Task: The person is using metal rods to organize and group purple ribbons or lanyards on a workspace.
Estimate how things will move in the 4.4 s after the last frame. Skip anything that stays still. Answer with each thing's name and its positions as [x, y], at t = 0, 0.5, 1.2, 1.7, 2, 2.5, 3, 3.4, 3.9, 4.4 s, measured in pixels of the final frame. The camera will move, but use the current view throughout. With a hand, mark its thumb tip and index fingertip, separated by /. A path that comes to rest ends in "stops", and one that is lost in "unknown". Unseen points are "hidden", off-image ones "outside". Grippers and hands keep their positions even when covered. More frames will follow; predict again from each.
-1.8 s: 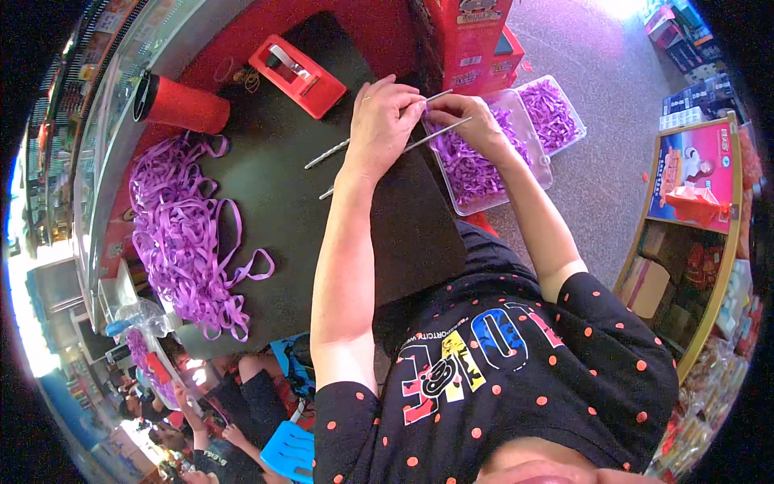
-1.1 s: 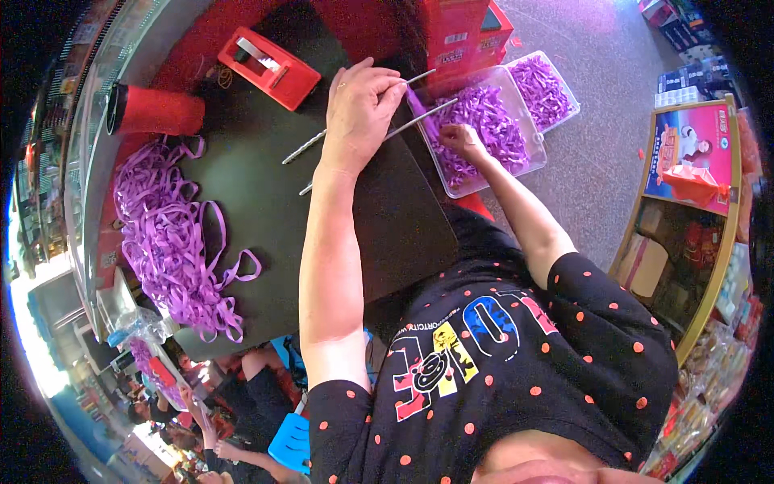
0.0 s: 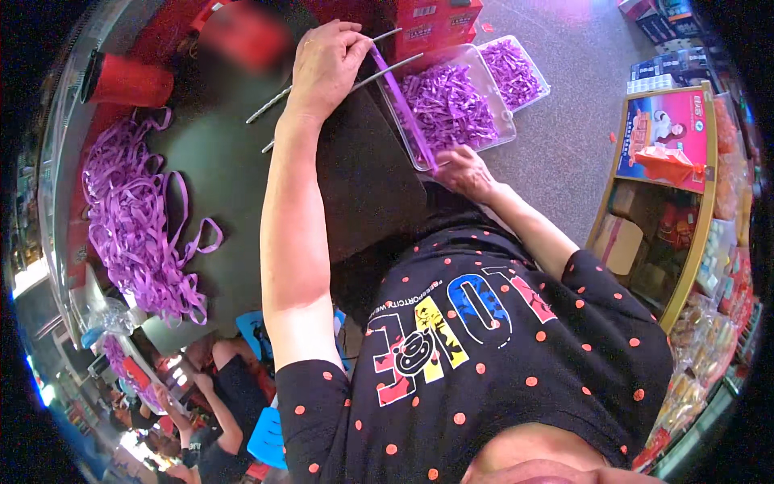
purple ribbon loop: [404, 108] [414, 118] [431, 82] [357, 12] [368, 37] [399, 76] [408, 96] [411, 94] [370, 23] [393, 50]
left hand: [367, 42]/[361, 38] [369, 38]/[364, 34] [370, 34]/[366, 31] [364, 50]/[366, 40] [359, 55]/[359, 43] [364, 49]/[368, 37] [360, 48]/[366, 36] [360, 49]/[365, 35] [355, 37]/[351, 10] [317, 29]/[322, 8]
right hand: [447, 183]/[436, 177] [461, 212]/[454, 187] [528, 178]/[506, 116] outside outside [436, 127]/[427, 111] [478, 162]/[458, 137] [489, 157]/[465, 127] outside [388, 32]/[377, 19]

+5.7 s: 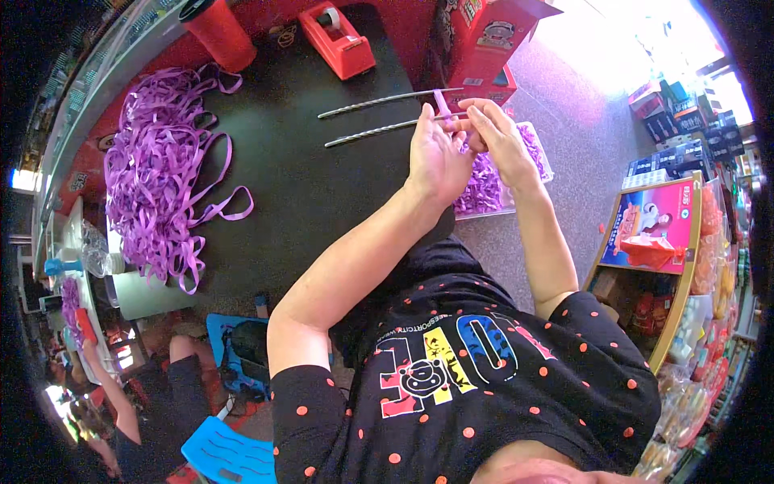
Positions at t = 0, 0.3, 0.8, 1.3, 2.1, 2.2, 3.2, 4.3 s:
piece of clear tape: hidden hidden hidden [351, 30] [363, 37] [363, 37] [427, 80] [465, 130]
left hand: [422, 108]/[463, 107] [425, 107]/[453, 110] [428, 107]/[456, 109] [432, 105]/[452, 106] [432, 104]/[456, 102] [433, 105]/[455, 103] [441, 103]/[459, 106] [462, 123]/[455, 116]
right hand: [473, 109]/[461, 108] [482, 91]/[473, 87] [366, 22]/[366, 27] [351, 28]/[360, 35] [365, 38]/[373, 45] [367, 40]/[373, 47] [432, 79]/[429, 79] [475, 137]/[471, 128]

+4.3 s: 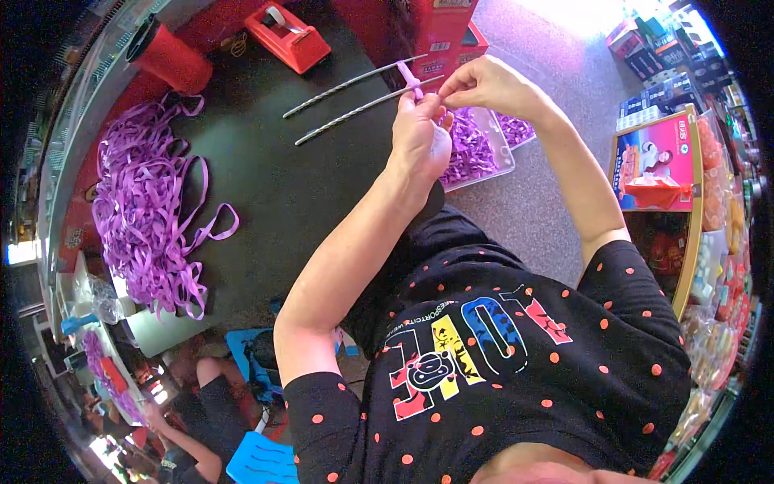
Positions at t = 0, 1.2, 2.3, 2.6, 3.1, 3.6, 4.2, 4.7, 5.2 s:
piece of clear tape: [438, 97] [411, 79] hidden hidden hidden hidden hidden hidden hidden
left hand: [433, 91]/[425, 84] [440, 95]/[423, 81] [443, 100]/[426, 87] [440, 102]/[424, 86] [449, 112]/[421, 83] [443, 111]/[422, 82] [437, 109]/[425, 86] stops
right hand: [450, 101]/[444, 94] [410, 78]/[416, 76] [411, 85]/[397, 89] [418, 73]/[409, 80] [420, 71]/[416, 79] [427, 66]/[422, 76] [404, 85]/[393, 91] [419, 69]/[411, 63] [455, 84]/[425, 75]

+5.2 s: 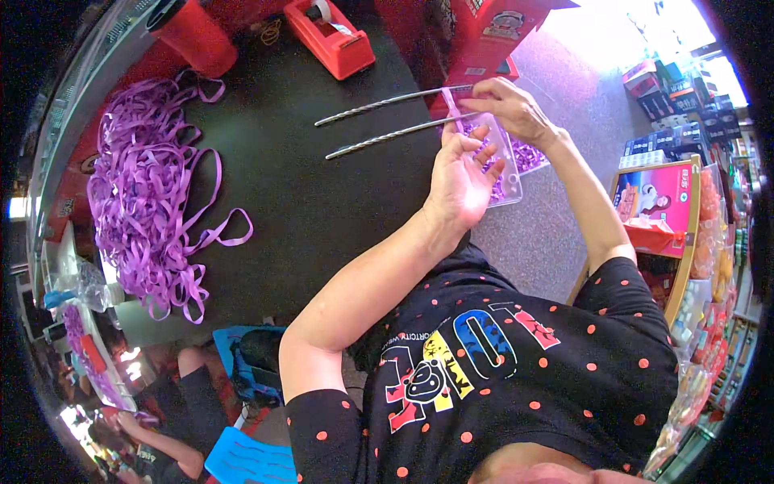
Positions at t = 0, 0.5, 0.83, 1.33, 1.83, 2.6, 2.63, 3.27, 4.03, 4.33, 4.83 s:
purple ribbon loop: [230, 230] [230, 230] [230, 230] [262, 231] [270, 224] [311, 242] [312, 241] [344, 234] [507, 110] [465, 108] [444, 110]
left hand: [475, 142]/[467, 119] [482, 135]/[492, 126] [337, 228]/[342, 201] [379, 251]/[362, 223] [298, 343]/[308, 350] [304, 263]/[312, 248] [300, 267]/[309, 251] [320, 241]/[340, 211] [455, 110]/[458, 101] [431, 88]/[430, 83] [445, 82]/[438, 75]
right hand: [486, 117]/[459, 103] [446, 89]/[451, 94] [486, 82]/[488, 93] [521, 108]/[512, 93] [336, 222]/[332, 206] [355, 214]/[353, 208] [359, 208]/[357, 201] [428, 236]/[421, 224] [517, 102]/[510, 102] [468, 88]/[466, 84] [456, 99]/[454, 97]

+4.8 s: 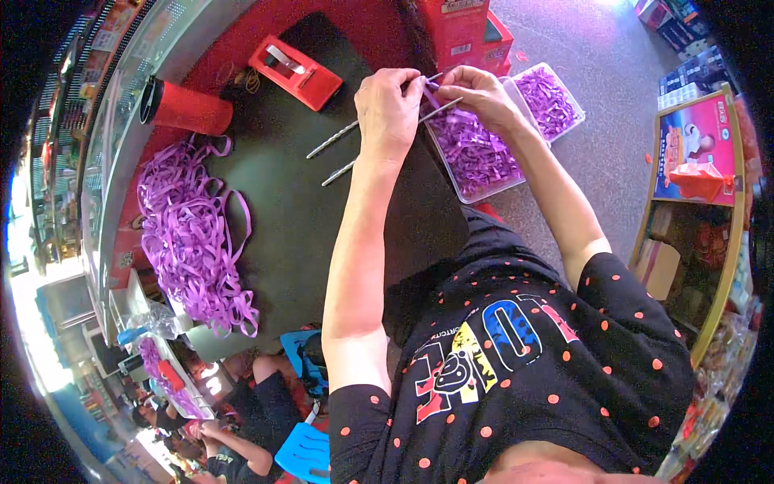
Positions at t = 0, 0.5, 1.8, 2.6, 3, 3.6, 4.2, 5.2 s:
purple ribbon loop: [435, 103] [434, 101] [430, 126] [463, 170] [467, 176] [475, 143] [404, 73] [451, 145]
left hand: [420, 78]/[413, 73] [417, 84]/[409, 82] [413, 88]/[405, 86] [414, 83]/[408, 79] [415, 80]/[410, 77] [426, 84]/[420, 82] [406, 100]/[410, 90] [409, 93]/[420, 79]
right hand: [442, 89]/[441, 86] [437, 89]/[432, 77] [442, 161]/[442, 154] [508, 260]/[506, 252] [515, 268]/[509, 247] [596, 190]/[550, 138] [381, 12]/[372, 18] [536, 172]/[513, 153]

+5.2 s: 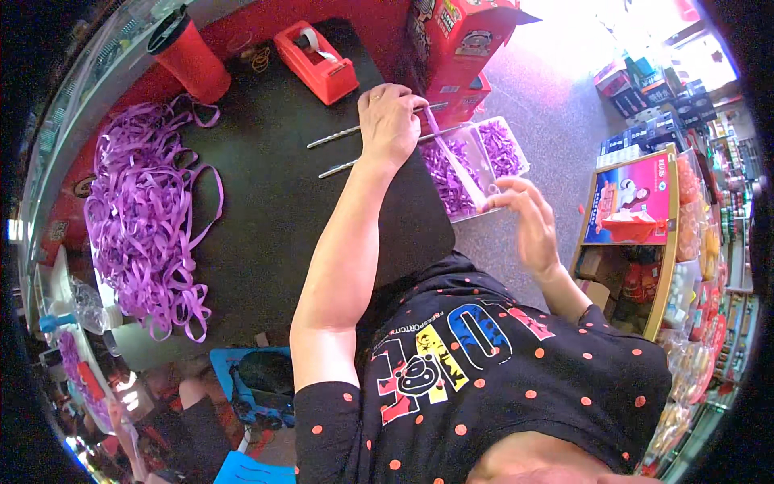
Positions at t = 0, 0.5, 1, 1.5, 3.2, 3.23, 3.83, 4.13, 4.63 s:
purple ribbon loop: [455, 161] [425, 95] [430, 128] [434, 123] [433, 117] [433, 118] [434, 118] [435, 119] [433, 125]
piece of clear tape: hidden hidden hidden hidden [343, 61] [345, 61] [351, 68] [362, 79] [458, 137]
left hand: [410, 113]/[422, 104] [393, 100]/[395, 71] [391, 87]/[402, 72] [447, 135]/[465, 146] [429, 126]/[448, 122] [429, 126]/[448, 122] [429, 126]/[446, 118] [427, 122]/[449, 117] [455, 134]/[448, 130]
right hand: [521, 192]/[500, 177] [461, 43]/[436, 34] [454, 145]/[442, 136] [462, 126]/[453, 123] [347, 54]/[353, 64] [348, 56]/[353, 65] [351, 71]/[357, 77] [366, 73]/[377, 83] [468, 142]/[465, 141]

